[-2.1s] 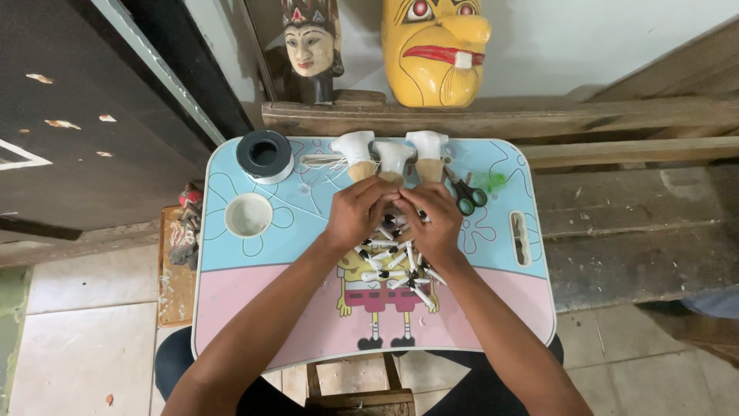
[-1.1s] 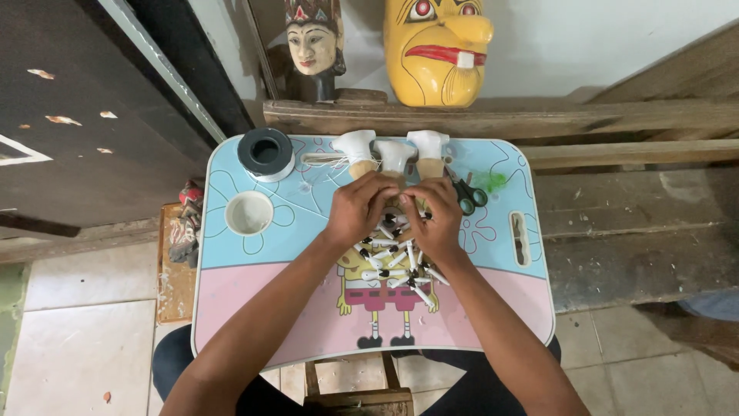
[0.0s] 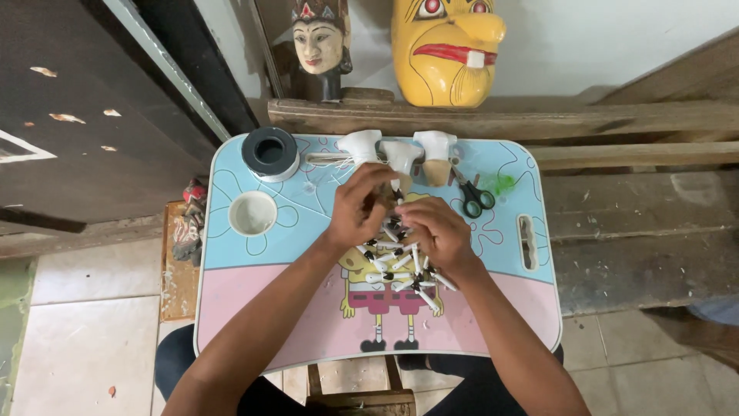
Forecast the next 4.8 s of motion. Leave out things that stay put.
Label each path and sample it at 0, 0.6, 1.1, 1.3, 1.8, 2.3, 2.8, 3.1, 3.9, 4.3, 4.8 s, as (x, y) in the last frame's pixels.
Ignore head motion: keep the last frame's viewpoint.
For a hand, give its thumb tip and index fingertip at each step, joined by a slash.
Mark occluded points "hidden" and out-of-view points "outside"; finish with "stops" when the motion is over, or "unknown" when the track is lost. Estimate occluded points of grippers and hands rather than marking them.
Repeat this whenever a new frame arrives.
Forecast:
left hand: (383, 191)/(400, 175) (407, 197)/(411, 184) (408, 197)/(410, 185) (407, 198)/(410, 186) (408, 198)/(408, 186) (407, 203)/(408, 189) (408, 201)/(409, 186) (408, 201)/(411, 187) (409, 196)/(412, 186) (414, 200)/(415, 183) (406, 193)/(413, 189)
right hand: (403, 220)/(399, 218) (431, 191)/(431, 189) (424, 189)/(426, 187) (423, 187)/(424, 184) (422, 187)/(425, 186) (426, 187)/(428, 186) (420, 189)/(424, 188) (419, 190)/(422, 190) (419, 186)/(420, 181) (417, 190)/(419, 182) (409, 196)/(409, 191)

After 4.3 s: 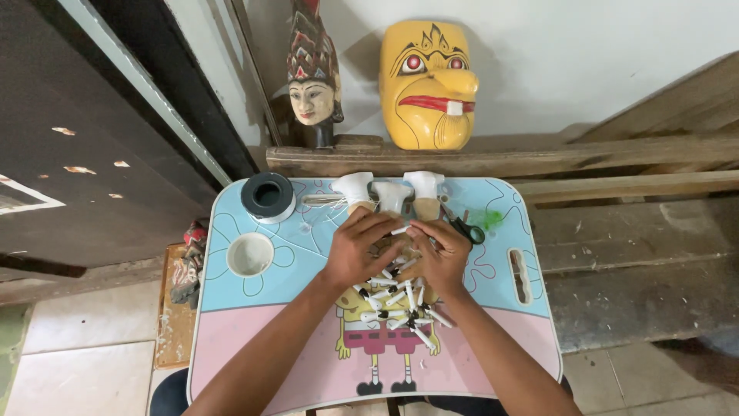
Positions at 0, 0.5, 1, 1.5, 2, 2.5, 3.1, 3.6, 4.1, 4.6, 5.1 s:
left hand: (405, 239)/(405, 223) (397, 232)/(404, 228) (400, 241)/(403, 241) (409, 241)/(412, 216) (404, 238)/(405, 233) (402, 238)/(406, 234) (389, 232)/(375, 211) (392, 226)/(395, 218) (401, 235)/(401, 230) stops
right hand: (409, 229)/(409, 221) (401, 235)/(401, 230) (398, 242)/(398, 243) (411, 224)/(409, 221) (431, 220)/(425, 218) (426, 217)/(419, 217) (405, 231)/(397, 226) (412, 233)/(409, 230) stops

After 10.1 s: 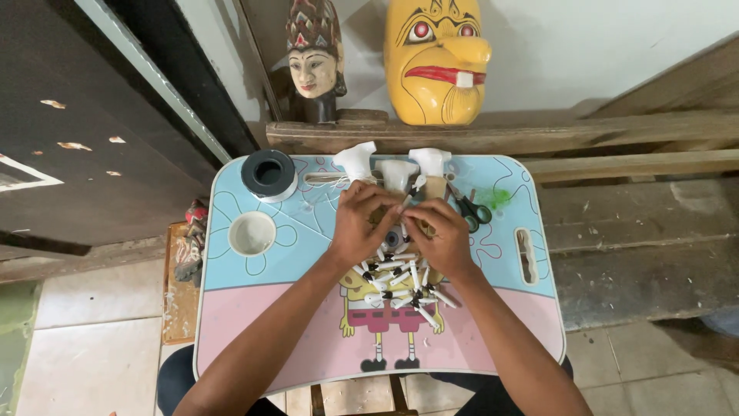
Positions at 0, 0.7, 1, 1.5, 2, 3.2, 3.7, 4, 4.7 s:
left hand: (401, 206)/(400, 205) (408, 211)/(407, 209) (399, 205)/(401, 203) (404, 209)/(403, 207) (410, 217)/(405, 218) (403, 208)/(396, 227) (407, 212)/(403, 220) stops
right hand: (408, 213)/(402, 210) (413, 208)/(411, 206) (417, 202)/(416, 198) (421, 206)/(420, 207) (419, 210)/(420, 211) (395, 228)/(395, 226) (393, 236)/(394, 236) (399, 230)/(400, 232) (419, 212)/(420, 212)

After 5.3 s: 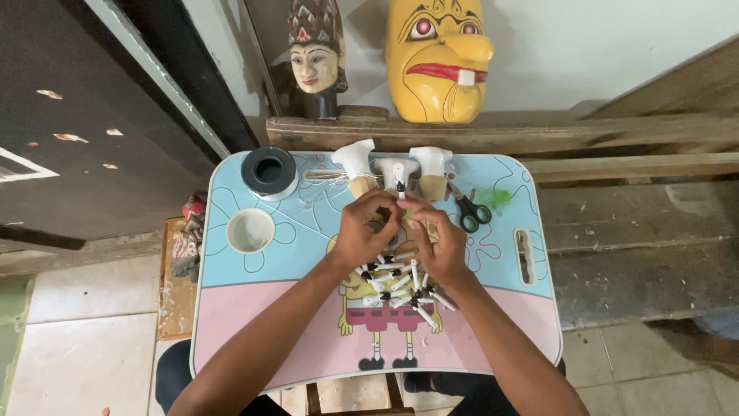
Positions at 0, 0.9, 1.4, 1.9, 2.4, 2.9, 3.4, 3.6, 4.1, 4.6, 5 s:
left hand: (401, 211)/(399, 215) (392, 205)/(395, 208) (391, 199)/(396, 199) (397, 210)/(398, 209) (403, 217)/(401, 214) (407, 220)/(405, 215) (407, 220)/(407, 212) (406, 221)/(401, 211) (400, 216)/(395, 213) (407, 212)/(387, 209) (408, 212)/(392, 204)
right hand: (411, 214)/(409, 217) (408, 215)/(407, 216) (398, 230)/(397, 238) (418, 211)/(421, 209) (422, 212)/(421, 200) (413, 212)/(411, 208) (414, 211)/(414, 208) (417, 210)/(415, 208) (415, 214)/(410, 207) (416, 213)/(411, 210) (420, 209)/(415, 209)

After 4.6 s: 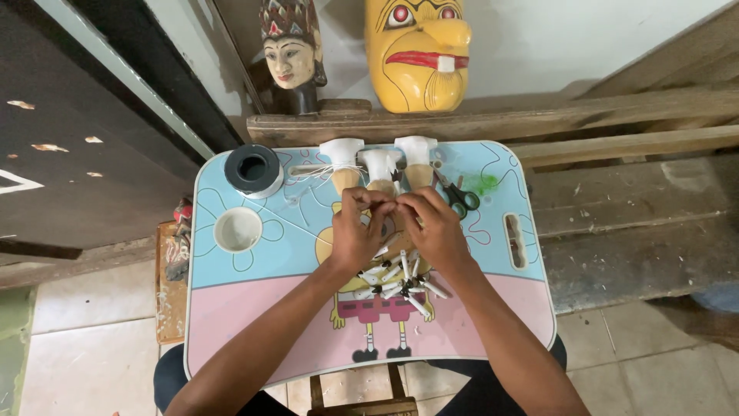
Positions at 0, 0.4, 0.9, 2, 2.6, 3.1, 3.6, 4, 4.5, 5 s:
left hand: (392, 202)/(371, 201) (393, 202)/(376, 195) (389, 202)/(387, 204) (396, 204)/(395, 200) (391, 202)/(391, 199) stops

